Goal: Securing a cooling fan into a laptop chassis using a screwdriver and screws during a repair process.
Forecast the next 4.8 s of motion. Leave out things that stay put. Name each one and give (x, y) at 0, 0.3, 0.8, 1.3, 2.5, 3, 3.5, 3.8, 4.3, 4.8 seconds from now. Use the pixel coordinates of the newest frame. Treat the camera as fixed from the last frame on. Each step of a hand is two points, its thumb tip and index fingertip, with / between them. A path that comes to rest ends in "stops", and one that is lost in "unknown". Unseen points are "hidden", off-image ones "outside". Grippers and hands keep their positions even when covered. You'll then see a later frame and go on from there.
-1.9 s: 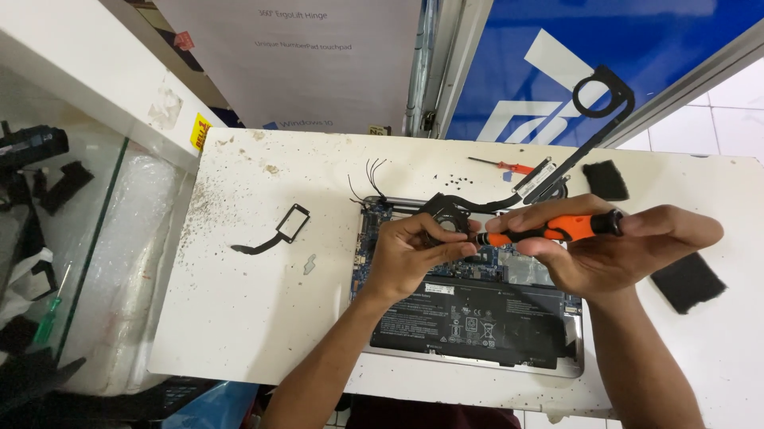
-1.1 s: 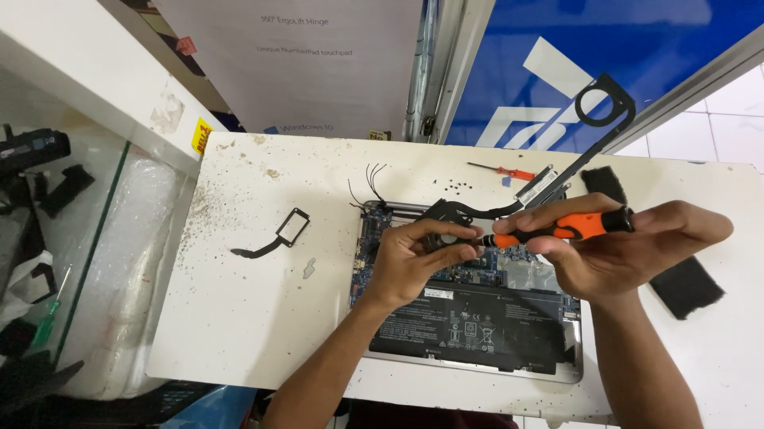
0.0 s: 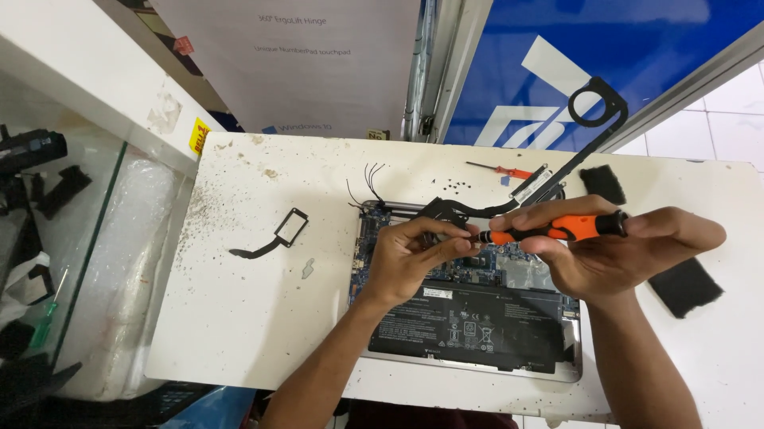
orange and black screwdriver: (556, 230) (555, 223) (541, 223) (549, 218) (517, 228) (498, 239) (496, 239) (486, 237) (476, 236) (474, 241)
black heatsink assembly with cooling fan: (535, 188) (536, 185) (530, 184) (538, 188) (532, 191) (527, 190) (524, 189) (527, 193) (524, 196) (535, 205)
left hand: (466, 253)/(468, 238) (466, 250)/(465, 234) (462, 247)/(463, 233) (466, 250)/(468, 219) (463, 246)/(464, 219) (463, 243)/(462, 217) (459, 243)/(459, 213) (458, 242)/(460, 214) (455, 241)/(455, 213) (459, 246)/(458, 213)
right hand: (523, 247)/(625, 239) (520, 238)/(622, 232) (492, 224)/(617, 206) (489, 231)/(581, 198) (521, 228)/(487, 224) (493, 256)/(525, 249) (489, 256)/(526, 248) (489, 253)/(509, 244) (477, 251)/(496, 244) (473, 259)/(489, 244)

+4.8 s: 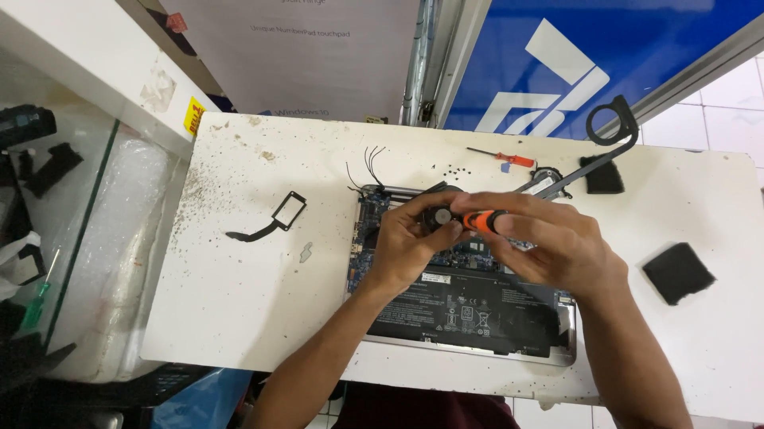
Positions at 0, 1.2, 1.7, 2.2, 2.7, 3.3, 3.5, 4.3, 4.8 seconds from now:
orange and black screwdriver: (481, 222) (489, 201) (494, 198) (488, 205) (485, 204) (479, 207) (477, 207) (483, 202) (590, 155)
black heatsink assembly with cooling fan: (541, 188) (607, 237) (601, 230) (602, 229) (589, 222) (589, 216) (586, 212) (573, 200) (543, 201)
left hand: (463, 229)/(462, 196) (476, 250)/(480, 215) (474, 248)/(480, 216) (478, 246)/(479, 207) (479, 241)/(477, 207) (476, 240)/(475, 199) (473, 237)/(472, 195) (474, 229)/(469, 184) (468, 224)/(457, 162)
right hand: (479, 240)/(498, 223) (476, 221)/(490, 159) (478, 233)/(503, 170) (482, 239)/(486, 177) (477, 233)/(483, 187) (470, 238)/(470, 191) (467, 237)/(472, 194) (476, 231)/(490, 196) (543, 177)/(655, 125)

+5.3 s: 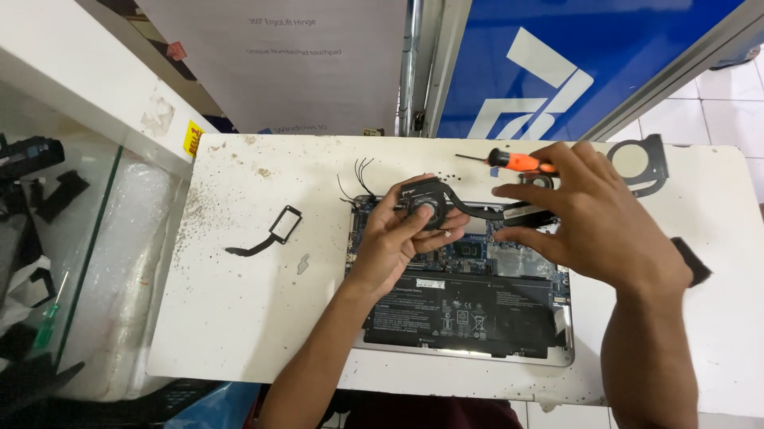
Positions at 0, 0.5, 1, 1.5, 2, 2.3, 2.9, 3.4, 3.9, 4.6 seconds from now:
orange and black screwdriver: (532, 164) (516, 198) (506, 208) (501, 210) (511, 201) (510, 201) (536, 182) (576, 250) (533, 214) (556, 210)
black heatsink assembly with cooling fan: (523, 214) (517, 229) (509, 237) (504, 238) (512, 232) (514, 231) (517, 222) (506, 183) (484, 113) (496, 166)
left hand: (430, 213)/(431, 183) (428, 210)/(428, 193) (422, 216)/(415, 205) (419, 215)/(417, 217) (432, 228)/(425, 224) (430, 231)/(426, 222) (426, 210)/(435, 211) (410, 198)/(424, 204) (380, 156)/(398, 154) (398, 175)/(414, 176)
right hand: (504, 242)/(501, 190) (497, 253)/(502, 216) (491, 258)/(495, 225) (487, 259)/(491, 227) (491, 254)/(499, 220) (492, 258)/(500, 222) (504, 255)/(498, 193) (557, 284)/(590, 223) (536, 219)/(510, 221) (538, 213)/(595, 179)

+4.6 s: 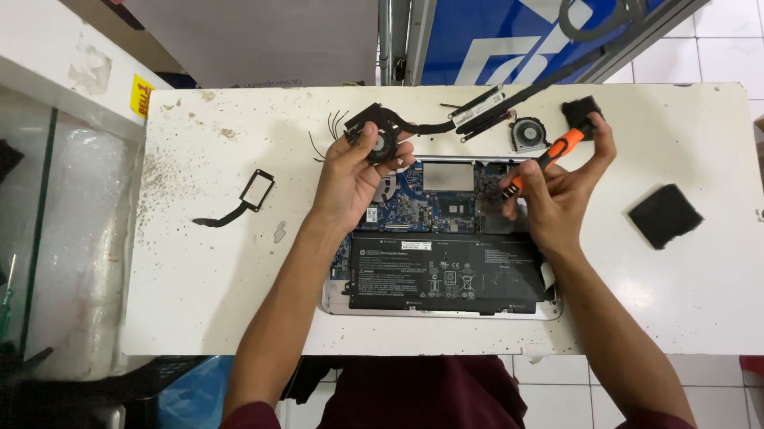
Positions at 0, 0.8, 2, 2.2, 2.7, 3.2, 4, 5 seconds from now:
orange and black screwdriver: (547, 158) (500, 196) (511, 212) (525, 212) (546, 99) (517, 106) (510, 153) (490, 205)
black heatsink assembly with cooling fan: (481, 111) (490, 119) (503, 139) (508, 152) (497, 95) (490, 95) (501, 99) (508, 103)
left hand: (371, 126)/(390, 127) (383, 136)/(407, 114) (402, 152)/(396, 112) (406, 150)/(424, 143) (421, 163)/(440, 154) (422, 168)/(436, 153) (417, 168)/(427, 165) (425, 161)/(429, 158)
right hand: (527, 163)/(591, 121) (486, 228)/(530, 151) (503, 245)/(510, 177) (511, 242)/(540, 160) (506, 98)/(625, 50) (477, 115)/(577, 58) (461, 150)/(522, 141) (447, 198)/(449, 171)

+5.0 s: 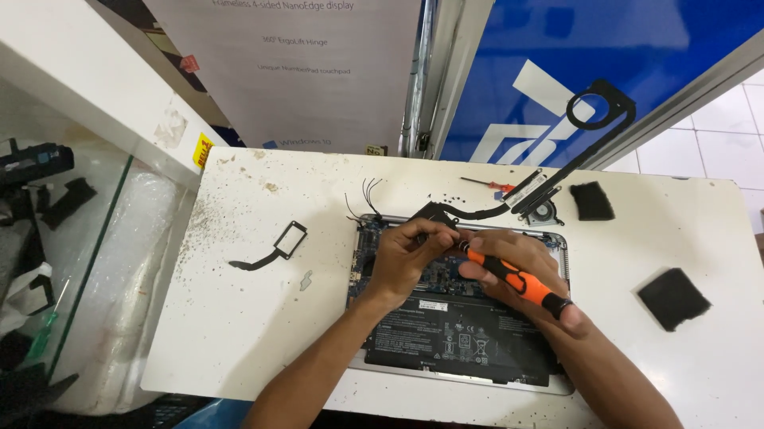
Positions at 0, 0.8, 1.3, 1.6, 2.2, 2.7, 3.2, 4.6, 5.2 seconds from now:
orange and black screwdriver: (511, 278) (524, 230) (517, 231) (513, 235) (510, 233) (509, 230) (507, 230) (468, 242) (472, 242)
left hand: (453, 232)/(456, 230) (443, 241)/(459, 208) (439, 252)/(455, 212) (442, 253)/(455, 213) (447, 251)/(460, 209) (445, 254)/(458, 211) (446, 250)/(458, 212) (448, 249)/(459, 214) (454, 252)/(464, 215)
right hand: (473, 268)/(475, 244) (482, 234)/(535, 203) (481, 253)/(566, 220) (482, 253)/(561, 225) (477, 240)/(531, 226) (477, 239)/(521, 221) (475, 233)/(503, 212) (458, 257)/(474, 228) (459, 261)/(474, 229)

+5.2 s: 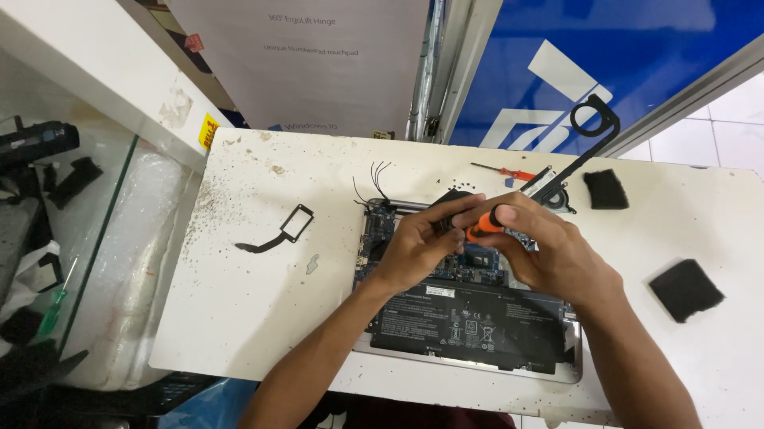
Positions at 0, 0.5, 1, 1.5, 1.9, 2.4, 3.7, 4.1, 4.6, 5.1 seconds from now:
orange and black screwdriver: (485, 224) (490, 224) (491, 224) (498, 215) (497, 216) (485, 220) (488, 219) (493, 212) (487, 219) (496, 217)
black heatsink assembly with cooling fan: (541, 185) (553, 197) (560, 207) (570, 203) (573, 205) (567, 210) (566, 211) (575, 214) (575, 221) (583, 227)
left hand: (464, 236)/(475, 198) (473, 241)/(482, 205) (475, 245)/(485, 207) (473, 246)/(487, 209) (472, 248)/(485, 212) (479, 249)/(489, 214) (474, 249)/(486, 214) (475, 254)/(489, 216) (482, 256)/(492, 222) (483, 256)/(495, 229)
right hand: (470, 244)/(489, 210) (478, 248)/(495, 205) (477, 253)/(490, 207) (483, 245)/(503, 188) (479, 245)/(498, 186) (476, 253)/(484, 199) (480, 245)/(488, 192) (474, 248)/(494, 178) (478, 254)/(490, 188) (476, 251)/(506, 175)

